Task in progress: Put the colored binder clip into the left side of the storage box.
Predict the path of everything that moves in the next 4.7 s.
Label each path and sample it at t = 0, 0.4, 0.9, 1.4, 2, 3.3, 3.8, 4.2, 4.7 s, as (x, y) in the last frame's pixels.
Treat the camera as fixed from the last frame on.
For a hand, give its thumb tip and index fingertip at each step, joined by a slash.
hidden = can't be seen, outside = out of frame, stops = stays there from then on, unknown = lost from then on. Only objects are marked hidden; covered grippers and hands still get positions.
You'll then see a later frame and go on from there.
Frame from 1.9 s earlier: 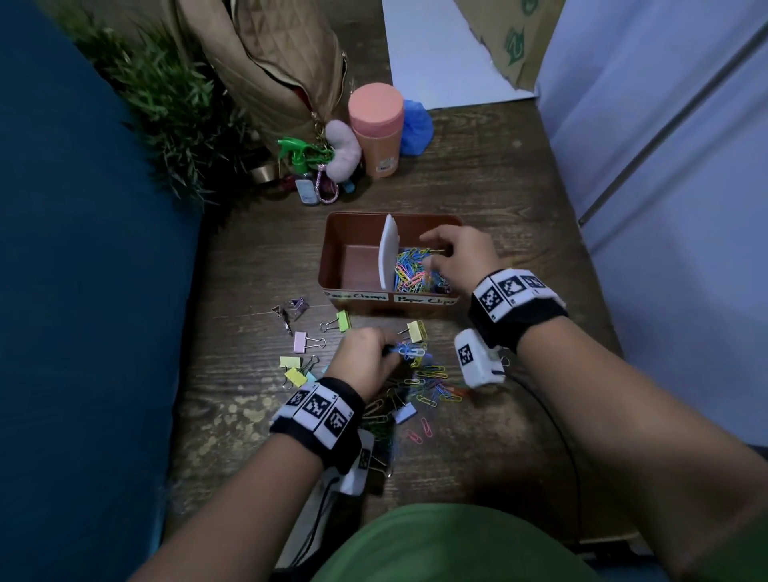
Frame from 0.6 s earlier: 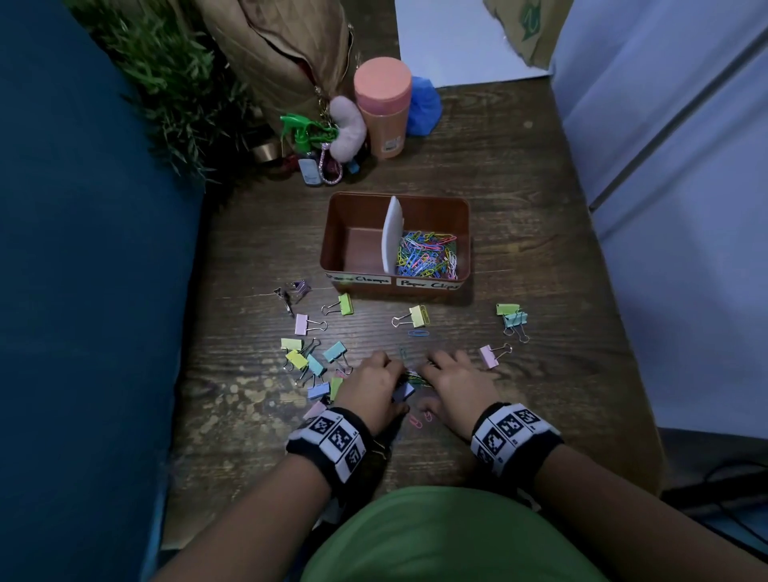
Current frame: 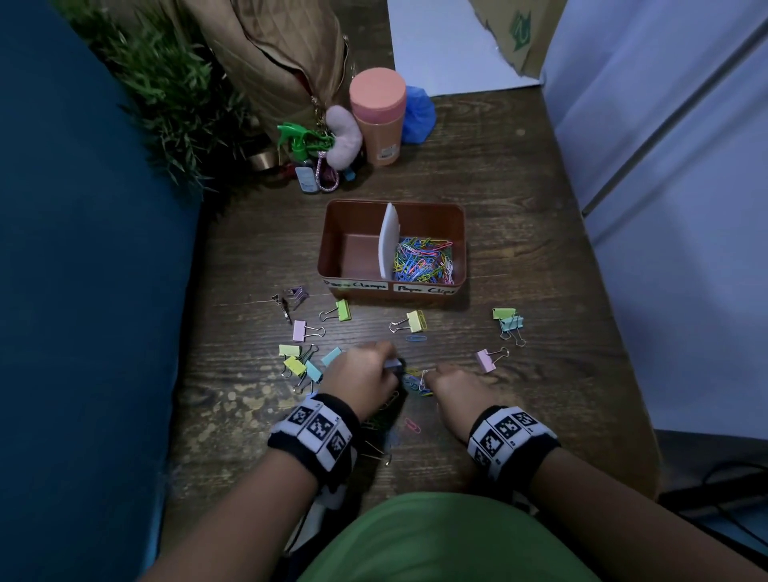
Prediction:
pale yellow binder clip: (415, 320) (415, 320) (417, 323) (383, 322) (376, 323) stops
light blue binder clip: (392, 364) (351, 327) (337, 324) stops
bunch of colored paper clips: (415, 384) (395, 379) (395, 379) (395, 379) (395, 379) (409, 382) (418, 381) (427, 252) (424, 260)
left hand: (392, 370)/(394, 354) (354, 337)/(354, 317) (414, 337)/(417, 317) (387, 340)/(393, 318) (375, 334)/(382, 320) (402, 403)/(398, 362) (402, 376)/(403, 367) (397, 375)/(397, 368) (407, 282)/(404, 270)
right hand: (449, 389)/(428, 378) (443, 350)/(433, 343) (447, 278)/(446, 260) (434, 348)/(406, 317) (433, 370)/(396, 345) (423, 393)/(404, 356) (441, 374)/(428, 371) (424, 263)/(423, 246) (442, 405)/(429, 366)

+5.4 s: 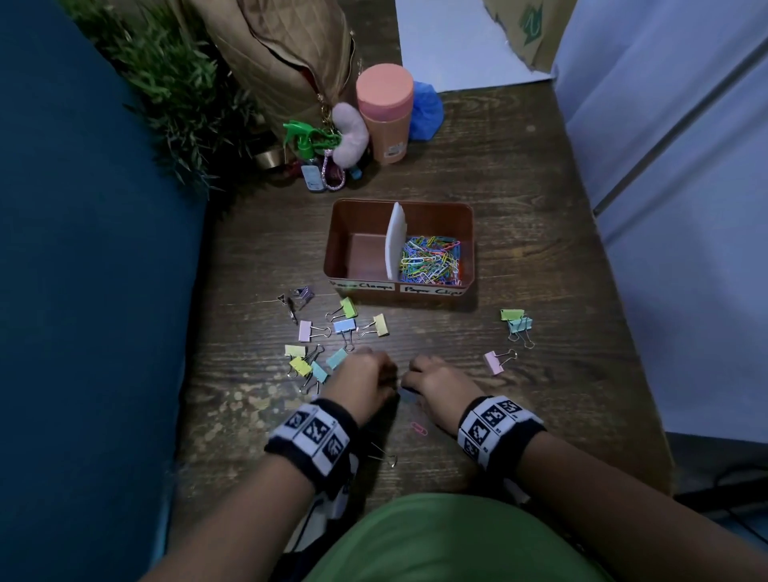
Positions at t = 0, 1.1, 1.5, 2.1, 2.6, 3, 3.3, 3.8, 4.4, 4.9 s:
left hand: (391, 389)/(392, 370) (394, 397)/(396, 385) (388, 349)/(391, 342) (427, 245)/(432, 230) (419, 436)/(421, 406) (416, 412)/(413, 406) (422, 410)/(417, 404) (423, 420)/(420, 416) (425, 264)/(426, 264) (330, 390)/(331, 384)
right hand: (423, 396)/(408, 389) (444, 328)/(433, 318) (453, 451)/(431, 405) (460, 415)/(443, 408) (463, 302)/(455, 291) (445, 315)/(440, 302) (449, 428)/(440, 421) (449, 414)/(437, 399) (454, 261)/(445, 245) (373, 412)/(356, 395)

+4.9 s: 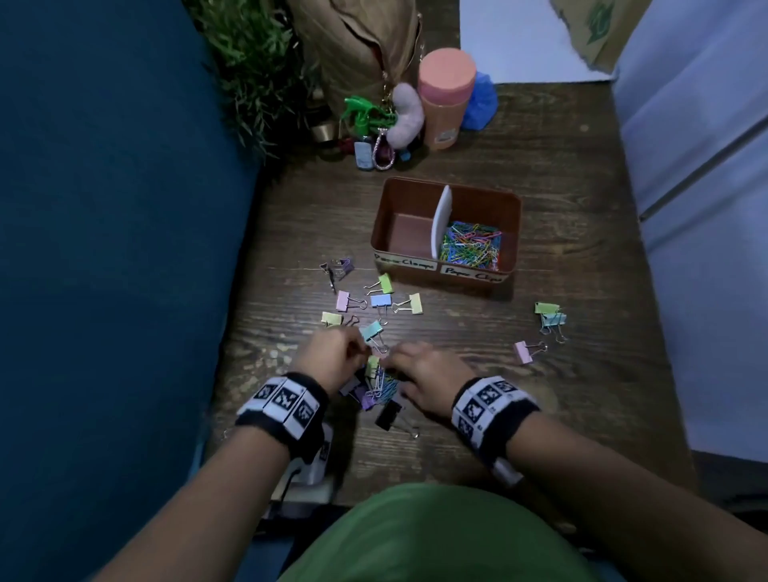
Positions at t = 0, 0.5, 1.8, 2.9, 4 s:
green binder clip: (372, 366) (414, 371) (389, 316) (321, 356) (321, 356)
small black binder clip: hidden hidden (380, 384) (389, 387) (377, 354)
left hand: (363, 358)/(364, 352) (376, 381)/(385, 375) (395, 325)/(395, 301) (386, 390)/(395, 373) (424, 397)/(434, 363)
right hand: (402, 384)/(387, 366) (432, 386)/(426, 381) (466, 380)/(428, 350) (412, 418)/(402, 412) (464, 393)/(467, 354)

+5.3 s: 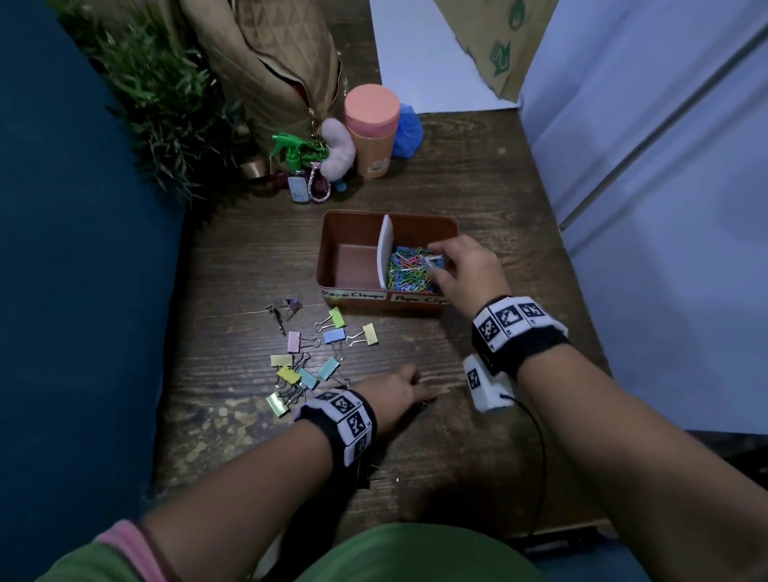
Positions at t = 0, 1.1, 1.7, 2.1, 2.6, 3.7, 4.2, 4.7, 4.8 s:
left hand: (404, 408)/(433, 393) (356, 384)/(358, 381) (402, 294)/(403, 292) (405, 295)/(402, 284) (374, 440)/(370, 436) (390, 412)/(388, 400) (421, 280)/(419, 274) (405, 280)/(406, 275) (371, 311)/(363, 313)
right hand: (432, 272)/(432, 251) (420, 406)/(403, 399) (434, 440)/(430, 432) (421, 412)/(407, 399) (402, 414)/(393, 411) (446, 269)/(438, 256) (477, 294)/(477, 289) (443, 378)/(440, 376) (417, 375)/(412, 374)

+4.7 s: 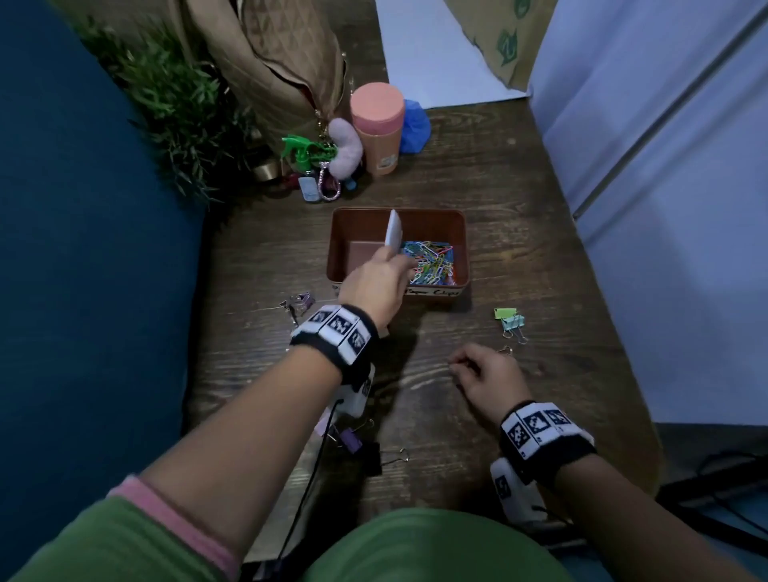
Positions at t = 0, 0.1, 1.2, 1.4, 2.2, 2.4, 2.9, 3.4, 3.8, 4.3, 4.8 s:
bright yellow binder clip: hidden hidden (331, 357) (356, 365) stops
teal binder clip: (422, 372) (422, 372) (422, 372) (422, 372) (422, 372) (422, 372) (422, 372) (418, 380) (416, 358) (412, 330) (409, 301)
green binder clip: (289, 403) (289, 403) (289, 403) (289, 403) (289, 403) (289, 403) (289, 403) (321, 416) hidden hidden hidden
pink binder clip: (324, 427) (324, 427) (324, 427) (324, 427) (324, 427) (324, 427) (324, 427) (331, 428) (332, 421) (334, 413) hidden
left hand: (412, 273)/(413, 268) (379, 303)/(371, 305) (320, 361)/(326, 352) (332, 366)/(336, 352) (391, 312)/(393, 308) (420, 256)/(419, 252) (320, 347)/(323, 344) (343, 441)/(344, 401) (344, 433)/(342, 416) (335, 410)/(335, 404) (364, 220)/(358, 236)
right hand: (453, 369)/(450, 367) (426, 366)/(421, 365) (394, 364)/(391, 351) (413, 365)/(413, 351) (436, 382)/(436, 384) (445, 391)/(444, 393) (445, 379)/(442, 380) (439, 396)/(405, 363) (444, 395)/(409, 373) (442, 397)/(420, 385) (400, 318)/(396, 295)

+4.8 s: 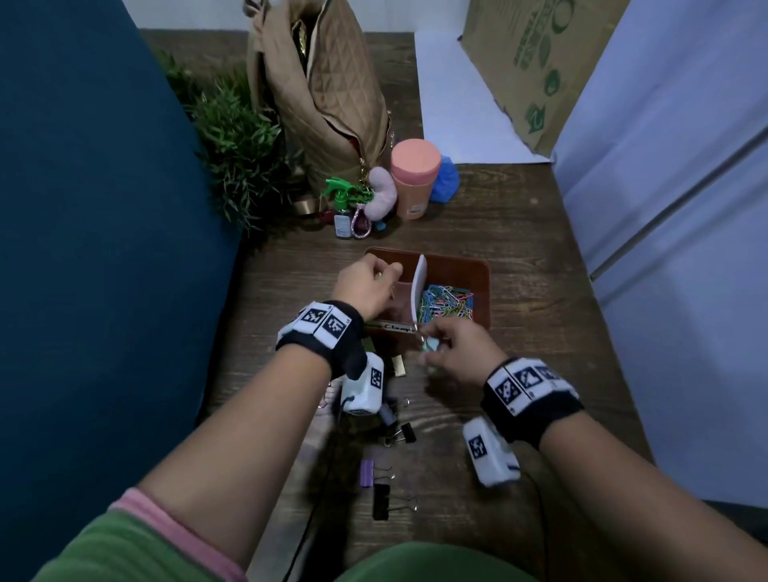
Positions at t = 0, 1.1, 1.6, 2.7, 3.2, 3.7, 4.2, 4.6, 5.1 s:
pink binder clip: (327, 364) (327, 364) hidden (341, 379) (355, 390) (345, 394) (345, 338) (398, 270) (401, 306)
teal binder clip: (430, 343) (389, 284) (389, 284) hidden hidden hidden hidden hidden hidden
periwinkle binder clip: (386, 414) (386, 414) (386, 414) (386, 414) (386, 414) (386, 414) (396, 434) (400, 446) (407, 456)
pink binder clip: (501, 409) (501, 409) (501, 409) (501, 409) (491, 424) hidden hidden hidden hidden
green and teal binder clips: hidden (522, 370) (506, 388) (383, 287) stops
violet binder clip: hidden (338, 341) (349, 286) (404, 292) stops
left hand: (397, 263)/(389, 276) (332, 348)/(348, 349) (348, 290)/(363, 280) (362, 390)/(341, 359) (359, 405)/(350, 383) (351, 405)/(352, 400) (353, 351)/(355, 350) (401, 284)/(404, 283) (375, 332)/(379, 313)
right hand: (422, 359)/(419, 336) (517, 387)/(511, 350) (508, 397)/(499, 383) (469, 342)/(463, 324) (491, 427)/(486, 417) (408, 443)/(396, 410) (428, 442)/(392, 408) (426, 446)/(394, 419) (422, 450)/(413, 454)

